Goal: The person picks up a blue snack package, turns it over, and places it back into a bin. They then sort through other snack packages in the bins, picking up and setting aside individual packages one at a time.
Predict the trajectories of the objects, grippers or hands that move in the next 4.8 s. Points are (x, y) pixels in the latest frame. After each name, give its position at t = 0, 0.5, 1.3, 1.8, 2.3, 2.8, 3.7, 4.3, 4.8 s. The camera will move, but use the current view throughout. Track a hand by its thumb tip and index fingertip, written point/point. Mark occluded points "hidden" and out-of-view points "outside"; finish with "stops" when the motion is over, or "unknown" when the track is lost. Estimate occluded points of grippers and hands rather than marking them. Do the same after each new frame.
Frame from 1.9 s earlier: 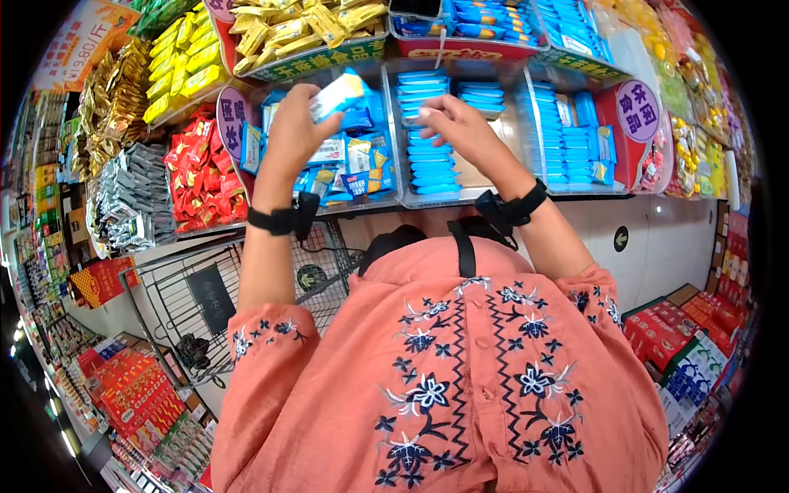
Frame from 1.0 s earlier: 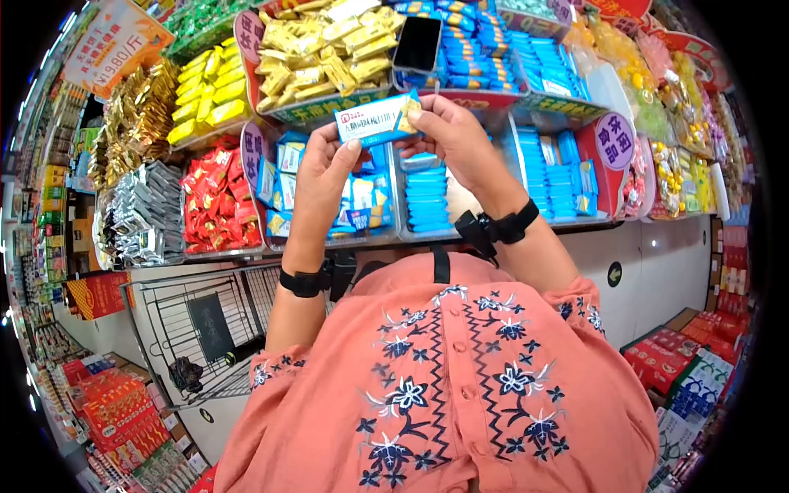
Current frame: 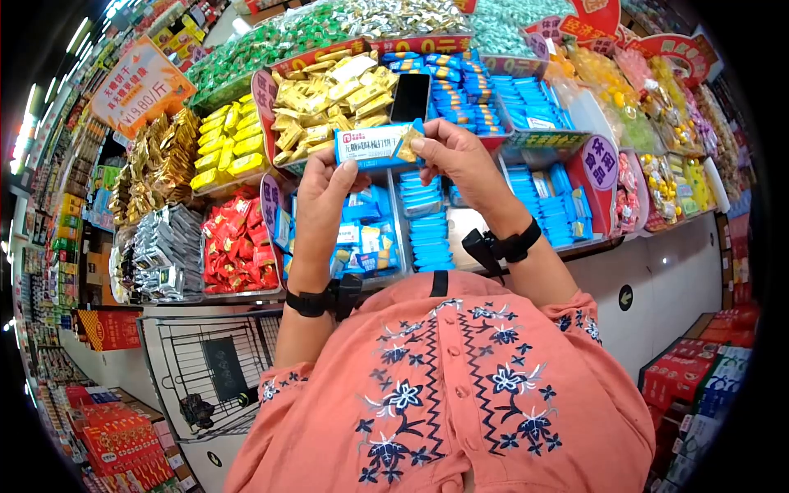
blue and white cracker packet: (378, 145) (379, 162) (437, 187) (424, 208) stops
blue and white cracker packet: hidden hidden hidden hidden hidden hidden hidden (342, 204) (338, 177)
left hand: (351, 161)/(350, 151) (347, 175)/(347, 166) (378, 221)/(371, 216) (378, 238)/(372, 234) (377, 238)/(372, 236) (355, 219)/(350, 221) (360, 201)/(348, 199) (358, 197)/(345, 202) (329, 187)/(332, 189)
right hand: (417, 139)/(415, 144) (414, 159)/(414, 153) (442, 186)/(442, 183) (433, 210)/(433, 199) (435, 211)/(433, 198) (435, 209)/(433, 195) (428, 194)/(432, 191) (424, 193)/(427, 193) (404, 174)/(400, 178)

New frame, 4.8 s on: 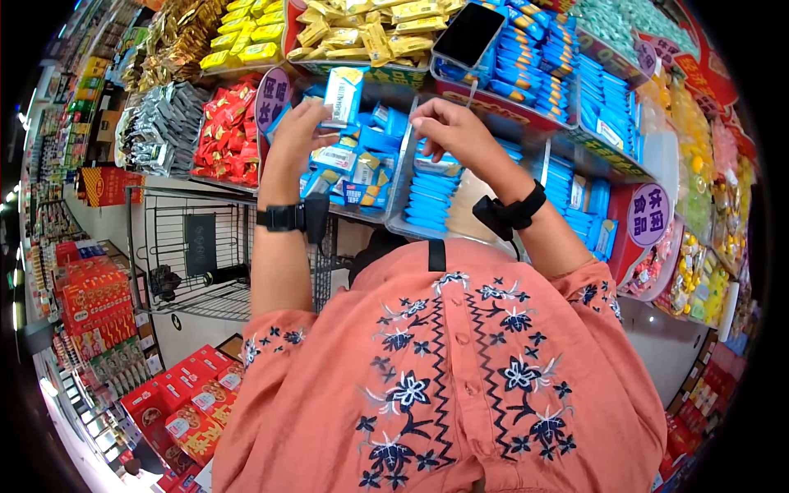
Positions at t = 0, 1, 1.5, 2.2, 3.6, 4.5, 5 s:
blue and white cracker packet: (343, 96) (389, 111) (403, 111) (413, 122) (440, 163) (436, 172) (435, 174)
left hand: (326, 105)/(332, 108) (365, 116)/(369, 117) (381, 114)/(382, 112) (394, 122)/(393, 122) (430, 178)/(430, 169) (422, 180)/(415, 172) (350, 173)/(342, 162)
right hand: (417, 122)/(413, 122) (418, 107)/(419, 114) (434, 110)/(431, 115) (444, 124)/(441, 119) (455, 181)/(461, 169) (452, 183)/(468, 175) (452, 183)/(467, 179)

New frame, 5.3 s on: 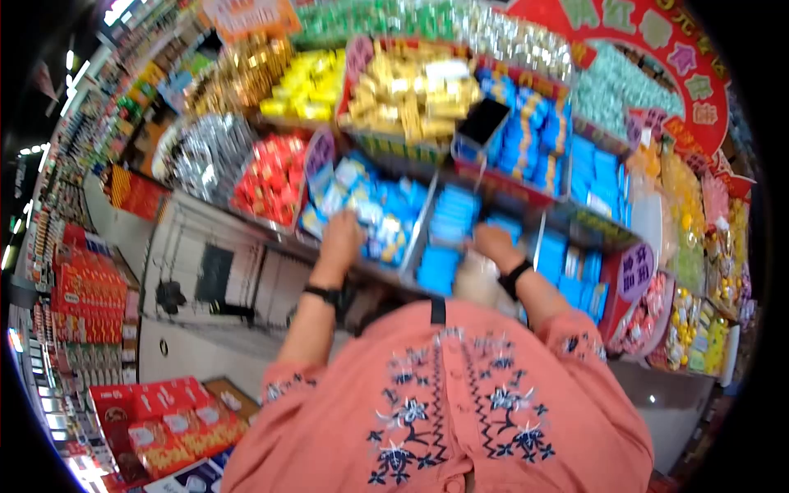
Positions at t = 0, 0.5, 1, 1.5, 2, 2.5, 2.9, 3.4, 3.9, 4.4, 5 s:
blue and white cracker packet: hidden (347, 223) (398, 211) (410, 190) (417, 196) (422, 199) (428, 205) (454, 234) (454, 237) (454, 236) hidden
left hand: (359, 230)/(355, 215) (350, 218)/(346, 210) (375, 192)/(378, 193) (395, 194)/(398, 194) (408, 198)/(410, 195) (411, 199)/(411, 196) (420, 205)/(419, 201) (443, 238)/(445, 227) (442, 237)/(445, 233) (443, 234)/(448, 229) (445, 201)/(444, 189)
right hand: (464, 245)/(480, 240) (429, 224)/(441, 232) (414, 213)/(410, 217) (430, 199)/(426, 201) (440, 189)/(434, 189) (442, 195)/(439, 195) (447, 203)/(444, 201) (471, 237)/(474, 234) (467, 248)/(471, 243) (463, 246)/(470, 235) (423, 237)/(418, 240)

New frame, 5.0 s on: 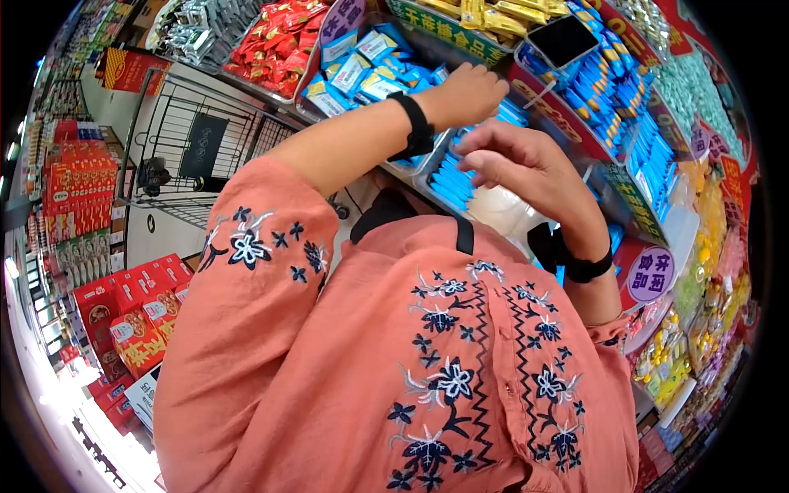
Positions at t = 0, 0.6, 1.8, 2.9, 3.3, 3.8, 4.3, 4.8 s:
blue and white cracker packet: hidden hidden (399, 79) (504, 111) (505, 113) (499, 122) (483, 161) (476, 162)
left hand: (494, 109)/(496, 95) (496, 67)/(488, 51) (400, 94)/(401, 61) (471, 94)/(470, 101) (471, 98)/(471, 105) (464, 112)/(456, 106) (481, 172)/(472, 163) (483, 187)/(475, 166)
right hand: (476, 156)/(464, 156) (312, 226)/(311, 212) (493, 136)/(488, 135) (532, 118)/(516, 118) (535, 119)/(518, 120) (523, 132)/(516, 131) (490, 171)/(496, 164) (488, 169)/(498, 165)

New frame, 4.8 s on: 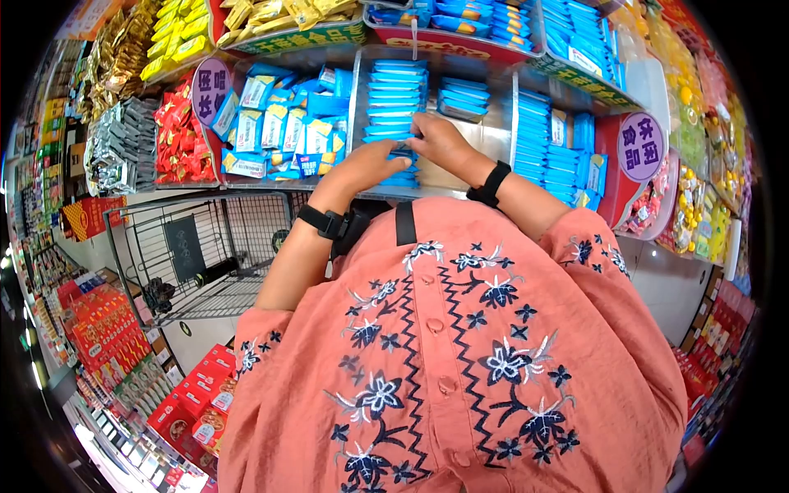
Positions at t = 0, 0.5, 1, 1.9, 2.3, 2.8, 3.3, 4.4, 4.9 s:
dark blue and yellow snack packet: (312, 164) (312, 164) (312, 164) (312, 164) (312, 164) (311, 165) (295, 149) (348, 135) (299, 90)
left hand: (410, 164)/(397, 145) (410, 165)/(396, 144) (412, 163)/(395, 148) (409, 166)/(390, 160) (398, 166)/(384, 162) (317, 170)/(308, 149) (296, 158)/(285, 152) (308, 133)/(317, 137) (281, 93)/(286, 94)
right hand: (409, 141)/(417, 132) (411, 142)/(421, 129) (410, 135)/(417, 119) (410, 147)/(423, 127) (414, 147)/(429, 128) (405, 116)/(417, 116) (403, 129)/(409, 129) (376, 126)/(373, 122) (394, 125)/(394, 130)

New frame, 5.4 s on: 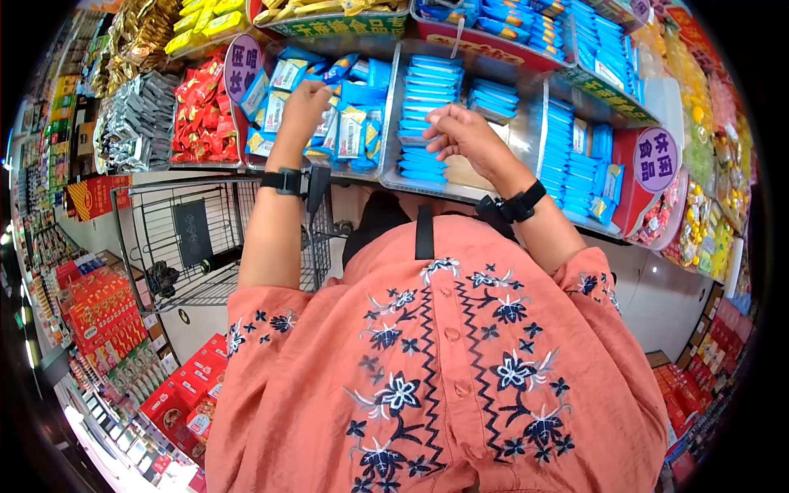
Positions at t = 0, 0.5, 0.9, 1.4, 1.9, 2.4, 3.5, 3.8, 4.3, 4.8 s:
blue and white cracker packet: (351, 132) (354, 130) (358, 126) (388, 128) (408, 111) (415, 117) (417, 122) (421, 129) (428, 144) (428, 147)
left hand: (331, 90)/(325, 87) (362, 133)/(335, 111) (357, 122)/(338, 101) (393, 110)/(382, 86) (376, 115)/(380, 122) (383, 119)/(388, 125) (390, 118)/(386, 111) (412, 136)/(395, 120) (409, 146)/(410, 132) (411, 145)/(412, 134)
right hand: (433, 116)/(429, 122) (427, 122)/(423, 127) (427, 122)/(423, 128) (407, 102)/(399, 100) (440, 101)/(436, 103) (452, 112)/(448, 118) (452, 119)/(453, 123) (449, 134)/(451, 127) (450, 149)/(452, 147) (449, 149)/(450, 150)

